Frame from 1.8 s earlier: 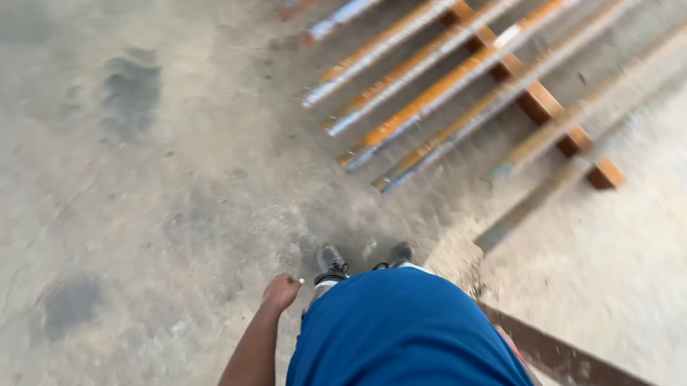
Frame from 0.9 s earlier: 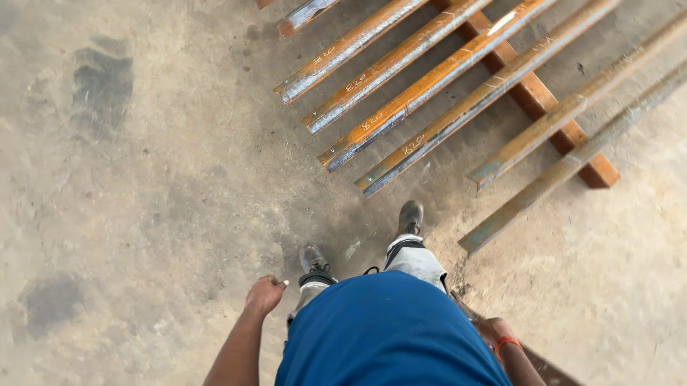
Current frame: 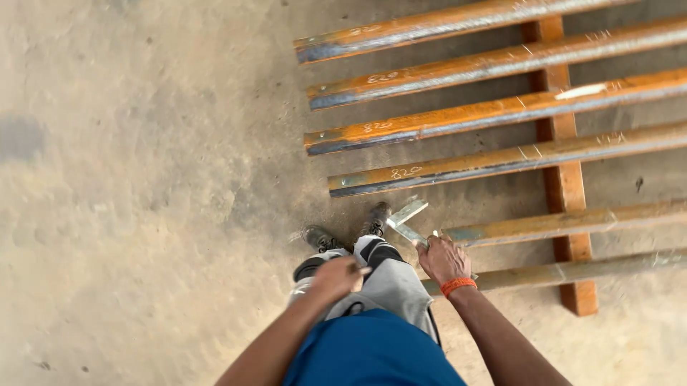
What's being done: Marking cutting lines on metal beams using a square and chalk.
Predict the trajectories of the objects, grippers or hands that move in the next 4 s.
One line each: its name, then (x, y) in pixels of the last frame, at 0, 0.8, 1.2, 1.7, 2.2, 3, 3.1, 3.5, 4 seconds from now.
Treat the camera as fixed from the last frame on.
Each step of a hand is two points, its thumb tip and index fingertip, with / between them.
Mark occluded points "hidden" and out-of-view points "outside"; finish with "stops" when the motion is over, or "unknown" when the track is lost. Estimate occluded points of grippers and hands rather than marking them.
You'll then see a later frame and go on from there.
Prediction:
steel try square: (404, 227) (339, 296) (337, 290) (334, 256) (357, 201) (353, 177) stops
white chalk stick: (436, 234) (381, 292) (373, 280) (363, 267) (384, 194) (361, 159) stops
left hand: (362, 271)/(356, 272) (310, 291)/(296, 244) (308, 308)/(309, 287) (326, 264)/(332, 258) (368, 206)/(369, 201) (351, 176)/(356, 179) (353, 178)/(358, 181) (349, 185)/(355, 188) (353, 185)/(357, 185)
right hand: (417, 245)/(430, 251) (370, 322)/(386, 296) (356, 309)/(362, 308) (350, 289)/(359, 272) (381, 214)/(380, 200) (357, 165)/(358, 167) stops

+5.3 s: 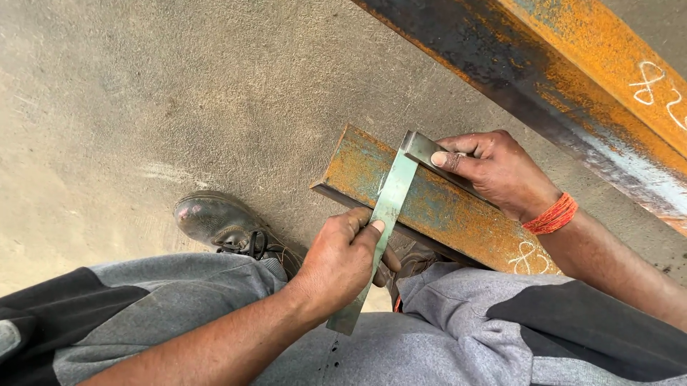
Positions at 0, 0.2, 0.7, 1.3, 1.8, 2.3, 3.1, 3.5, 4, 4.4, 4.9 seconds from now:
steel try square: (392, 195) (393, 195) (392, 195) (391, 194) (391, 194) (391, 196) (392, 196) (389, 199) (383, 210) stops
white chalk stick: hidden hidden hidden hidden hidden hidden (463, 153) (432, 168) (385, 192) (379, 197) (386, 182)
right hand: (435, 161)/(431, 156) (435, 159)/(429, 155) (435, 158)/(429, 153) (435, 158)/(430, 151) (433, 159)/(431, 150) (434, 159)/(429, 151) (436, 158)/(431, 151) (464, 134)/(456, 112) (401, 186)/(386, 180) (387, 191)/(380, 191) (394, 174)/(393, 170)

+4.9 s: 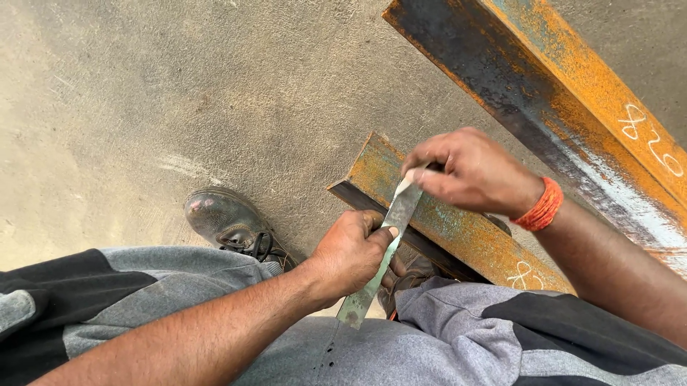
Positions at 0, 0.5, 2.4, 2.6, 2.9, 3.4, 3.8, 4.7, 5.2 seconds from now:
steel try square: (400, 211) (401, 204) hidden hidden (488, 219) (423, 210) (415, 215) (411, 199) (411, 198)
white chalk stick: (405, 184) (437, 123) hidden hidden (475, 295) (516, 223) (425, 195) (422, 187) (418, 187)
left hand: (395, 228)/(400, 241) (393, 228)/(398, 241) outside/(549, 380) outside (445, 342)/(455, 322) (375, 265)/(380, 252) (381, 231)/(387, 219) (383, 220)/(387, 206) (379, 217)/(387, 203)
right hand: (413, 177)/(411, 176) (447, 125)/(438, 119) unknown

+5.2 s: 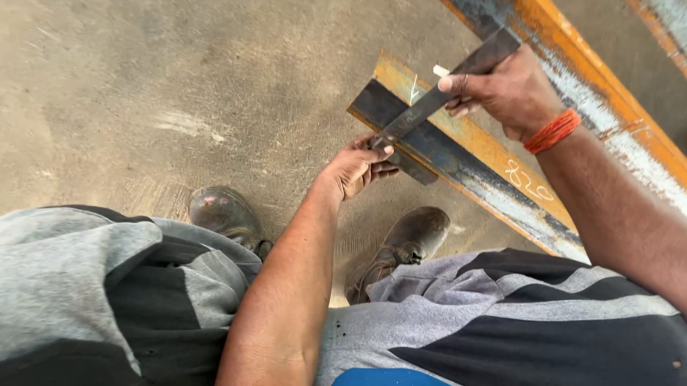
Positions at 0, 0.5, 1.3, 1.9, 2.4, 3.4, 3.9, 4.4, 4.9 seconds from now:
steel try square: (424, 107) (410, 116) (420, 115) (469, 81) (465, 83) (414, 119) (438, 105) (566, 147) (644, 31)
white chalk stick: (441, 72) (436, 76) (440, 103) (367, 143) hidden hidden (532, 6) outside outside
left hand: (390, 147)/(392, 140) (388, 150)/(387, 143) (386, 154)/(387, 146) (390, 154)/(393, 142) (391, 152)/(393, 139) (391, 150)/(393, 139) (392, 153)/(395, 144) (467, 124)/(482, 108) outside
right hand: (443, 83)/(447, 82) (440, 85)/(441, 90) (452, 106)/(451, 90) (375, 140)/(375, 137) (371, 141)/(381, 142) (412, 103)/(421, 105) (538, 13)/outside outside (659, 19)/(638, 12)

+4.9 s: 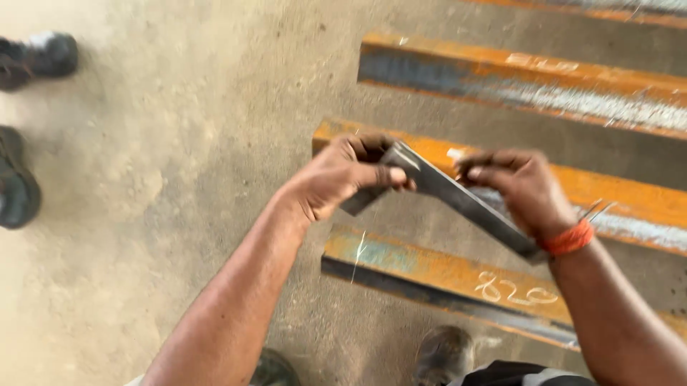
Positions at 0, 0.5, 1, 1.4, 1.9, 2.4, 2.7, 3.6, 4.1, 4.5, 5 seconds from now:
steel try square: (451, 193) (598, 206) (448, 185) (396, 163) (376, 158) (372, 159) stops
white chalk stick: (456, 154) (588, 263) (444, 206) (383, 167) (371, 172) (360, 177) (352, 175) stops
left hand: (401, 174)/(405, 160) (529, 151)/(573, 140) (445, 121)/(426, 124) (420, 138)/(424, 139) (408, 136)/(416, 146) (402, 132)/(413, 141) (405, 130)/(414, 142) stops
right hand: (479, 166)/(466, 162) (637, 224)/(612, 260) (459, 198)/(463, 220) (392, 162)/(384, 182) (370, 171)/(359, 193) (370, 171)/(365, 201) (361, 170)/(356, 199) (361, 178)/(351, 200) stops

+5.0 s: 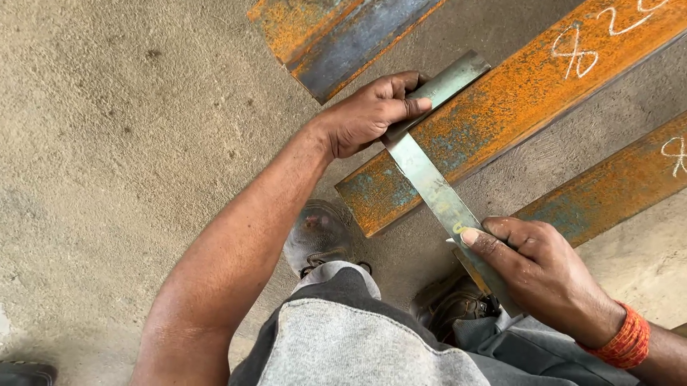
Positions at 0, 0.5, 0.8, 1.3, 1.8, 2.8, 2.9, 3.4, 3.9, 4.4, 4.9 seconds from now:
steel try square: (429, 184) (431, 186) (429, 184) (430, 182) (431, 183) (428, 183) (429, 184) (435, 189) (431, 185) (448, 210) (411, 145)
white chalk stick: (451, 240) (452, 239) (452, 239) (454, 241) (456, 238) (451, 239) (451, 240) (496, 174) (400, 161) (381, 159) (374, 152)
right hand: (465, 236)/(483, 267) (467, 234)/(481, 262) (471, 236)/(479, 258) (473, 238)/(480, 258) (476, 236)/(482, 257) (467, 235)/(481, 262) (468, 236)/(482, 260) (506, 218)/(493, 201) (415, 176)/(400, 152) (392, 176)/(390, 157) (382, 178)/(394, 174)

